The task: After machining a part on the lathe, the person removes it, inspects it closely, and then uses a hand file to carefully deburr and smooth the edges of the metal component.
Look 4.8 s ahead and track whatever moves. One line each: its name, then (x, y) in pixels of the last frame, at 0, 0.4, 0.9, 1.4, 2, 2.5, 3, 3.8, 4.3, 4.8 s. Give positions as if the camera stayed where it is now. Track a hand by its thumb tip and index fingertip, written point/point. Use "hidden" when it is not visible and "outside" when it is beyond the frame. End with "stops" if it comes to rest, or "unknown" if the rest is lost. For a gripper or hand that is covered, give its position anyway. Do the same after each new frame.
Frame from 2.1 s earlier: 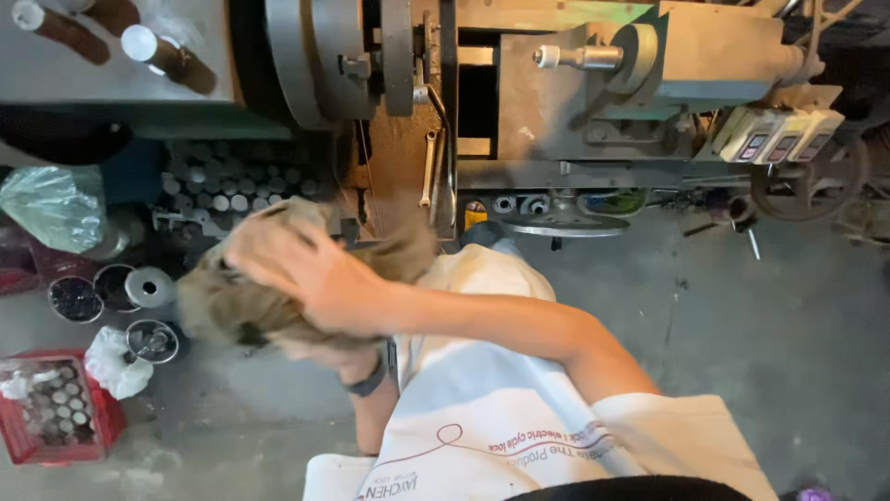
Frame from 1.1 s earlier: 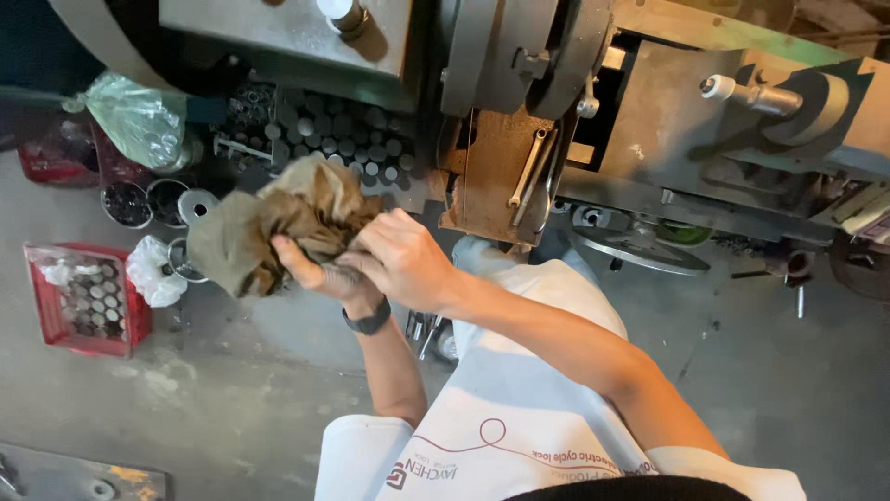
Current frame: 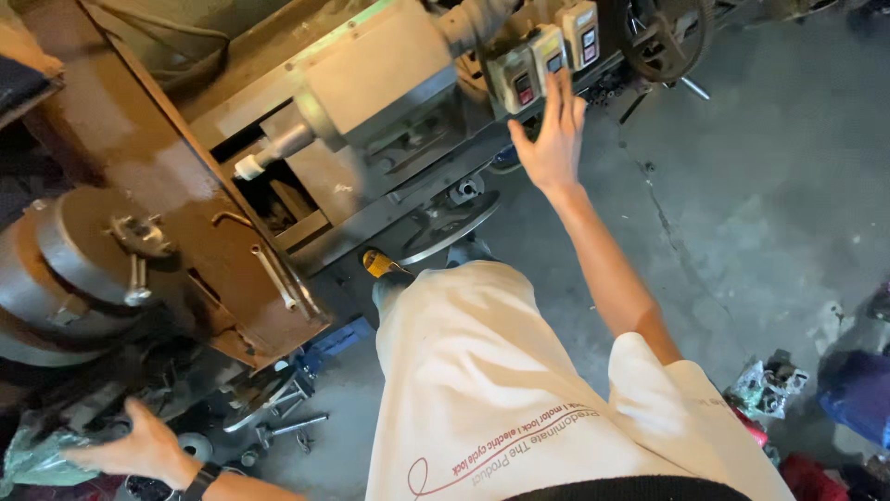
thin dark abrasive strip: hidden hidden hidden (465, 99) (486, 254) (437, 304) (342, 313) (281, 268) (278, 222) (269, 219)
left hand: (123, 405)/(54, 454) (292, 392)/(295, 386) (452, 375)/(456, 387) (421, 369)/(418, 365) (483, 264)/(475, 250) (429, 321)/(419, 319) (360, 359)/(342, 353) (317, 396)/(310, 389) (118, 454)/(99, 450) outside
right hand: (513, 126)/(549, 82) (524, 123)/(554, 75) (528, 119)/(531, 103) (472, 121)/(475, 107) (508, 257)/(497, 255) (454, 277)/(450, 279) (356, 307)/(364, 305) (301, 276)/(294, 271) (291, 233)/(290, 230) (285, 221)/(279, 222)

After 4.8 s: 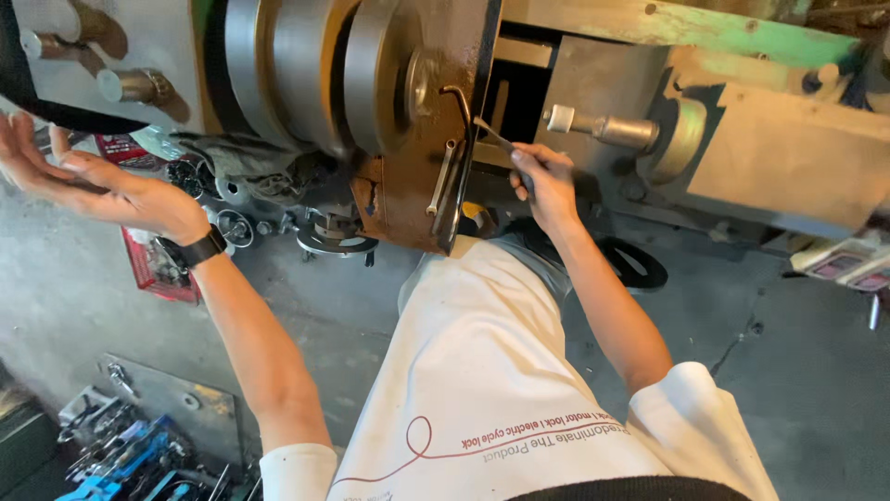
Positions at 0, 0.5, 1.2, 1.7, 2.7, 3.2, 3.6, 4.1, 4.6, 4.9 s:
thin dark abrasive strip: (506, 146) (485, 122) (450, 107) (440, 109) (440, 114) (438, 111) (438, 115) (437, 111) stops
left hand: (81, 171)/(10, 152) (68, 125)/(2, 80) (80, 124)/outside (63, 127)/outside (62, 137)/outside (66, 136)/(6, 82) (68, 127)/(11, 73) (68, 120)/(8, 59) (66, 129)/(7, 84) (65, 130)/(6, 91)
right hand: (517, 161)/(511, 156) (501, 140)/(491, 133) (453, 120)/(444, 106) (446, 135)/(429, 108) (442, 130)/(410, 103) (442, 130)/(412, 111) (447, 136)/(414, 104) (442, 129)/(411, 104) (441, 128)/(406, 114) (442, 128)/(406, 116)

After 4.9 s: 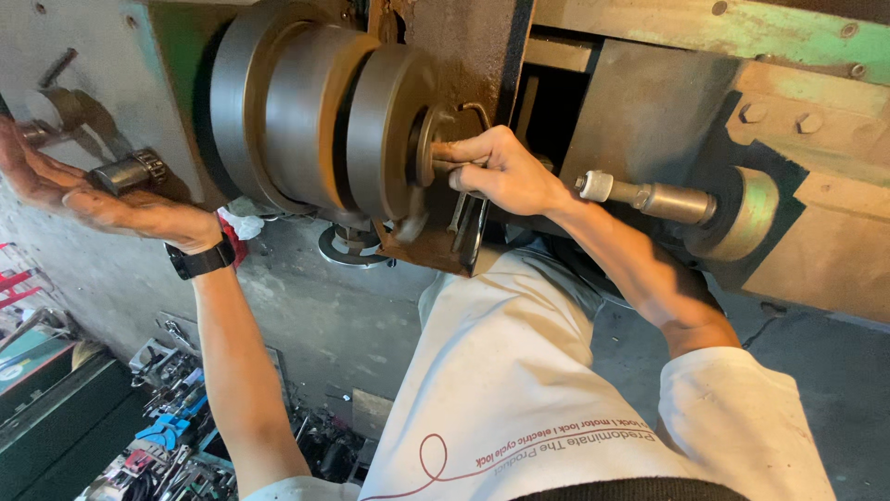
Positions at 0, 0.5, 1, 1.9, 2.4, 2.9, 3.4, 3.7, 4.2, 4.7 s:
left hand: (74, 206)/(9, 177) (71, 214)/(25, 173) (100, 208)/(28, 193) (102, 213)/(2, 156) (94, 206)/outside (92, 203)/outside (93, 209)/outside (86, 204)/outside (111, 212)/(30, 177) (120, 212)/(54, 199)
right hand: (458, 187)/(419, 178) (455, 191)/(420, 166) (462, 192)/(431, 163) (465, 188)/(430, 167) (469, 191)/(432, 162) (465, 189)/(432, 166) (464, 192)/(432, 171) (462, 187)/(430, 165) stops

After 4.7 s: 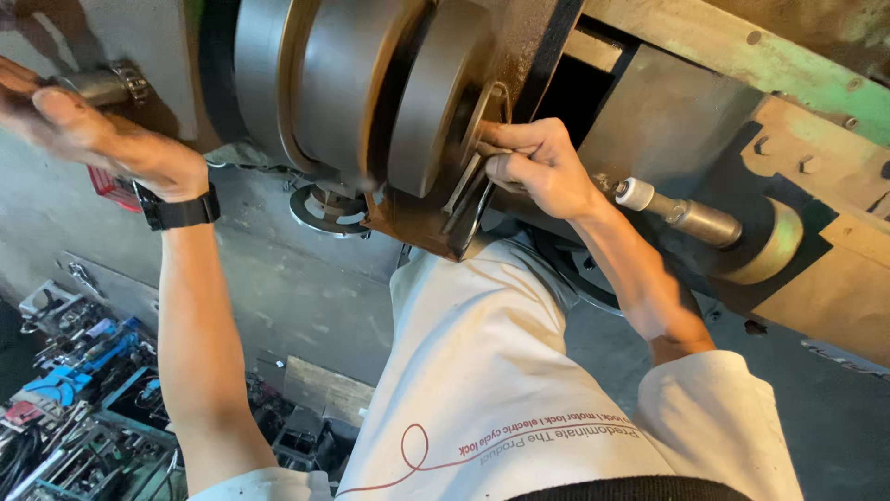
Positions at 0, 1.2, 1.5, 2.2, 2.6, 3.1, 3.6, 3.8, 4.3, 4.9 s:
left hand: (70, 138)/outside (66, 120)/outside (63, 131)/outside (57, 115)/outside (61, 127)/outside (52, 120)/outside (54, 107)/outside (33, 94)/outside (53, 94)/outside (56, 96)/outside
right hand: (494, 178)/(461, 145) (493, 176)/(459, 149) (493, 175)/(463, 143) (492, 173)/(458, 147) (498, 178)/(463, 142) (499, 173)/(468, 137) (503, 182)/(479, 149) (528, 191)/(511, 169) (532, 183)/(518, 171) (494, 151)/(489, 136)

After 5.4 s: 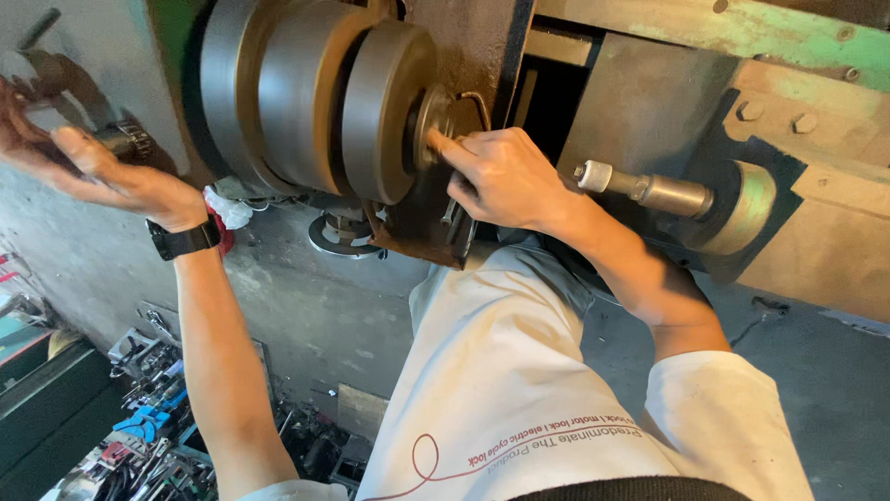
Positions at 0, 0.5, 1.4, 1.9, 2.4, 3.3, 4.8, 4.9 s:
left hand: (80, 159)/outside (71, 166)/(10, 151) (74, 166)/(11, 139) (72, 166)/outside (80, 160)/(8, 128) (89, 163)/(17, 128) (74, 152)/outside (76, 155)/(0, 120)
right hand: (458, 182)/(434, 142) (463, 180)/(434, 177) (453, 176)/(421, 152) (465, 180)/(431, 154) (466, 179)/(429, 156) (460, 176)/(428, 159) (463, 183)/(431, 152) (464, 182)/(429, 151)

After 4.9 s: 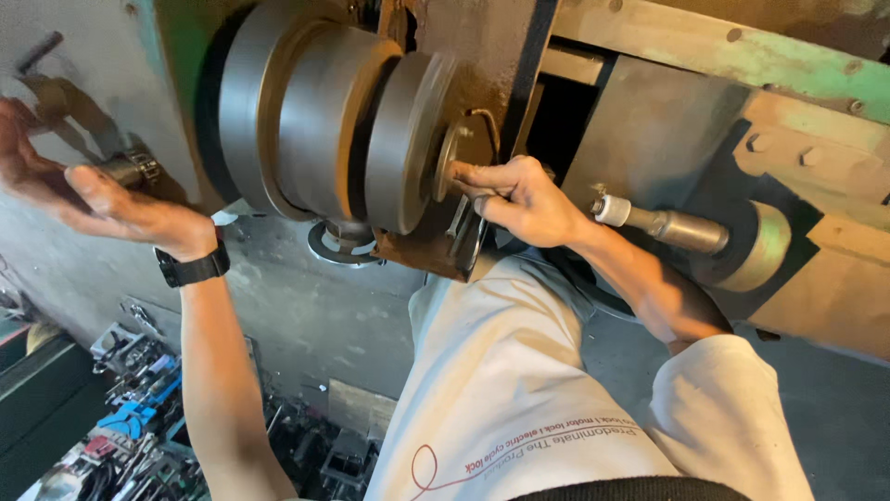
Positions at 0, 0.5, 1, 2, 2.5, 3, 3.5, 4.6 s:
thin dark abrasive strip: (473, 189) (473, 187) (498, 189) (558, 150) (558, 149) (691, 226) (469, 254) hidden
left hand: (88, 190)/(10, 159) (74, 187)/(12, 147) (93, 185)/(16, 189) unknown
right hand: (480, 211)/(446, 179) (477, 207)/(440, 179) (524, 250)/(516, 211) (552, 144)/(545, 146) (555, 151)/(552, 143) (671, 231)/(675, 247) (464, 262)/(461, 256) (472, 219)/(476, 214)

